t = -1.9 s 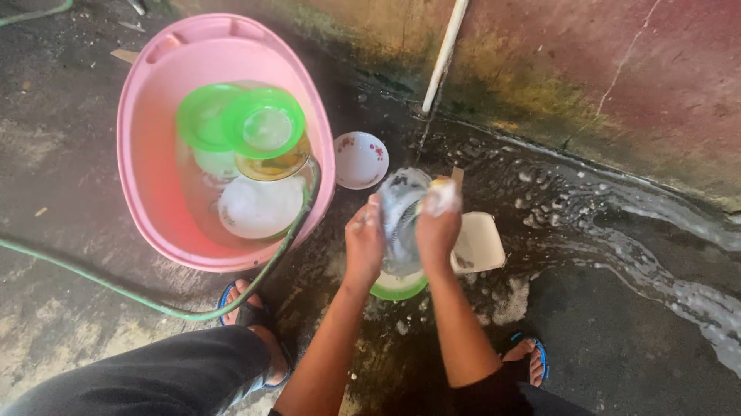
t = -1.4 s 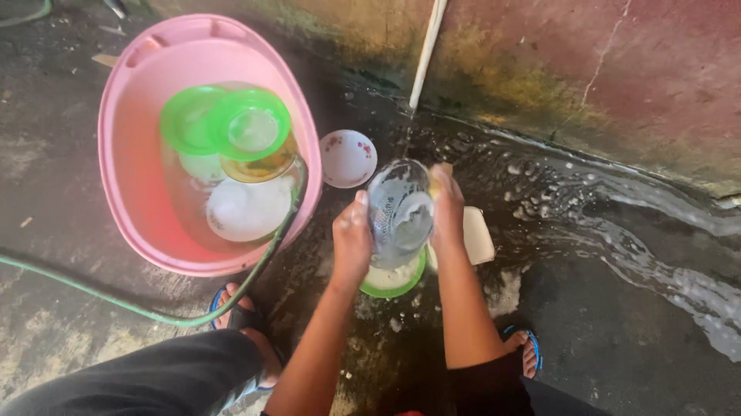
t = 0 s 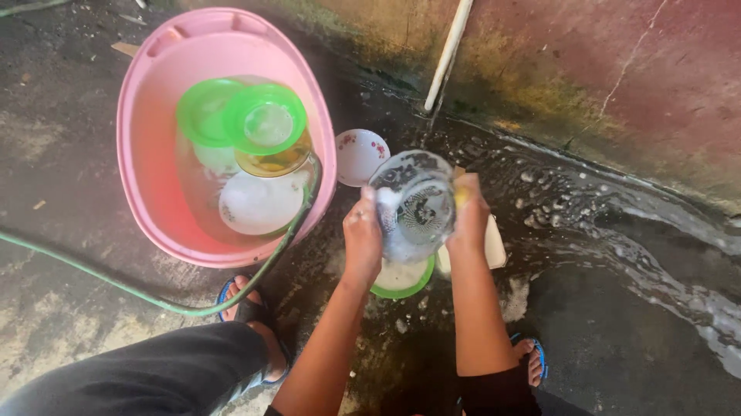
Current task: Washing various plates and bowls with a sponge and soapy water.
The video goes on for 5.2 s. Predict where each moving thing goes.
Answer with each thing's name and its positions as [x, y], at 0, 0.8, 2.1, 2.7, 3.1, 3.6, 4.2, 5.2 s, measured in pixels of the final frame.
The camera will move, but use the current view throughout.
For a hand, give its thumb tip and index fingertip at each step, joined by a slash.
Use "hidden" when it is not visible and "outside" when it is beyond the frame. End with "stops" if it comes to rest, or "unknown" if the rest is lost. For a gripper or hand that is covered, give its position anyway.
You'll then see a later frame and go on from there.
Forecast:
clear glass bowl: [411, 205] [407, 201] [261, 202] [267, 191] stops
green plastic bowl: [401, 273] [401, 273] [401, 273] [401, 273] [400, 251] [405, 236] [430, 213] [389, 203]
yellow sponge: [461, 196] [458, 187] [474, 216] [464, 240] [459, 229] [452, 212] [442, 188] [412, 222]
left hand: [369, 190]/[390, 198] [365, 202]/[382, 184] [244, 215]/[228, 208] [374, 214]/[374, 210] [373, 267]/[363, 264] [390, 238]/[383, 246] [390, 201]/[394, 196] [342, 186]/[353, 183]
right hand: [466, 178]/[460, 180] [454, 190]/[459, 153] [474, 202]/[474, 192] [467, 224]/[472, 222] [460, 238]/[466, 236] [467, 223]/[477, 224] [434, 196]/[448, 182] [411, 230]/[415, 217]

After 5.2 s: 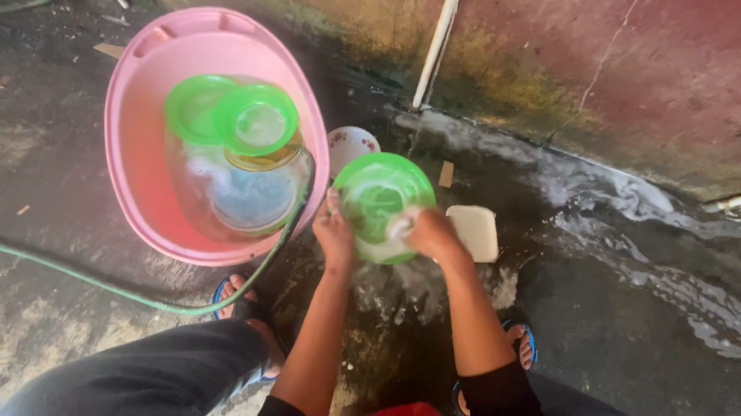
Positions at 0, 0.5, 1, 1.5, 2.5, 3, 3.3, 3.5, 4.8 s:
green plastic bowl: [382, 208] [404, 219] [420, 216] [364, 198] [394, 194] [399, 215] [392, 209] [406, 200] [253, 207]
yellow sponge: [401, 226] [375, 220] [447, 175] [400, 207] [450, 204] [414, 188] [426, 203] [379, 210] [472, 233]
left hand: [330, 194]/[341, 190] [347, 199]/[371, 209] [380, 205]/[385, 200] [325, 197]/[325, 189] [355, 192]/[371, 189] [393, 211]/[405, 212] [370, 202]/[392, 204] [353, 198]/[389, 203] [369, 201]/[369, 200]
right hand: [400, 234]/[403, 222] [374, 225]/[373, 211] [447, 172]/[459, 170] [389, 218]/[399, 203] [450, 195]/[451, 195] [416, 182]/[414, 156] [423, 204]/[430, 182] [374, 202]/[371, 173] [471, 230]/[475, 223]

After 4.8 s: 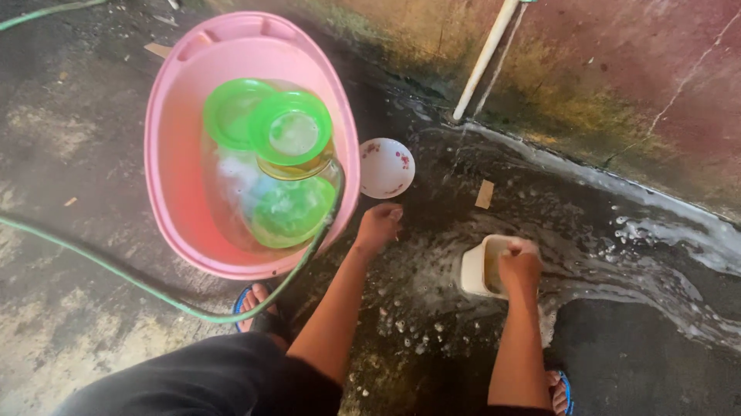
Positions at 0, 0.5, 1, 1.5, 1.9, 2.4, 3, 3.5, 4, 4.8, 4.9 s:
white floral bowl: [384, 168] [381, 159] [383, 167] [405, 216] [420, 278] [458, 327] [458, 339] [403, 288] [475, 362] [441, 333] [439, 338]
yellow sponge: [508, 253] [495, 243] [479, 231] [461, 217] [394, 224] [417, 237] [405, 233] [462, 230] [494, 221] [435, 226] [431, 222]
left hand: [400, 210]/[401, 209] [371, 195]/[368, 196] [373, 200]/[358, 188] [387, 236]/[375, 219] [386, 238]/[384, 225] [401, 240]/[408, 232] [392, 238]/[399, 226] [378, 246]/[372, 227] [417, 269]/[436, 262] [373, 219]/[396, 220] [380, 219]/[400, 229]
right hand: [507, 250]/[513, 243] [487, 248]/[494, 240] [481, 260]/[497, 245] [454, 228]/[467, 201] [398, 242]/[399, 225] [411, 251]/[417, 226] [405, 247]/[408, 233] [480, 225]/[475, 206] [512, 205]/[476, 208] [428, 225]/[433, 206] [430, 222]/[432, 199]

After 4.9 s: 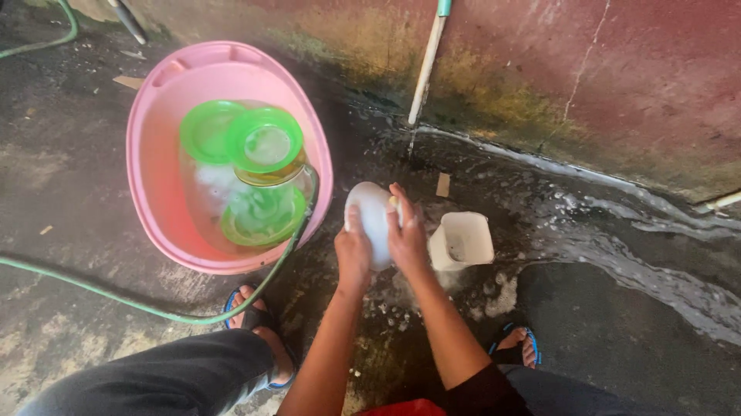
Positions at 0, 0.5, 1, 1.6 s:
white floral bowl: [370, 223] [403, 227] [302, 186] [265, 213]
yellow sponge: [395, 207] [442, 221] [465, 256] [405, 204]
white square plastic container: [462, 240] [462, 240] [467, 247] [409, 196]
left hand: [352, 209]/[371, 219] [412, 227]/[410, 226] [333, 192]/[321, 182] [288, 214]/[286, 217]
right hand: [392, 205]/[394, 187] [458, 198]/[449, 206] [487, 254]/[492, 247] [426, 206]/[427, 200]

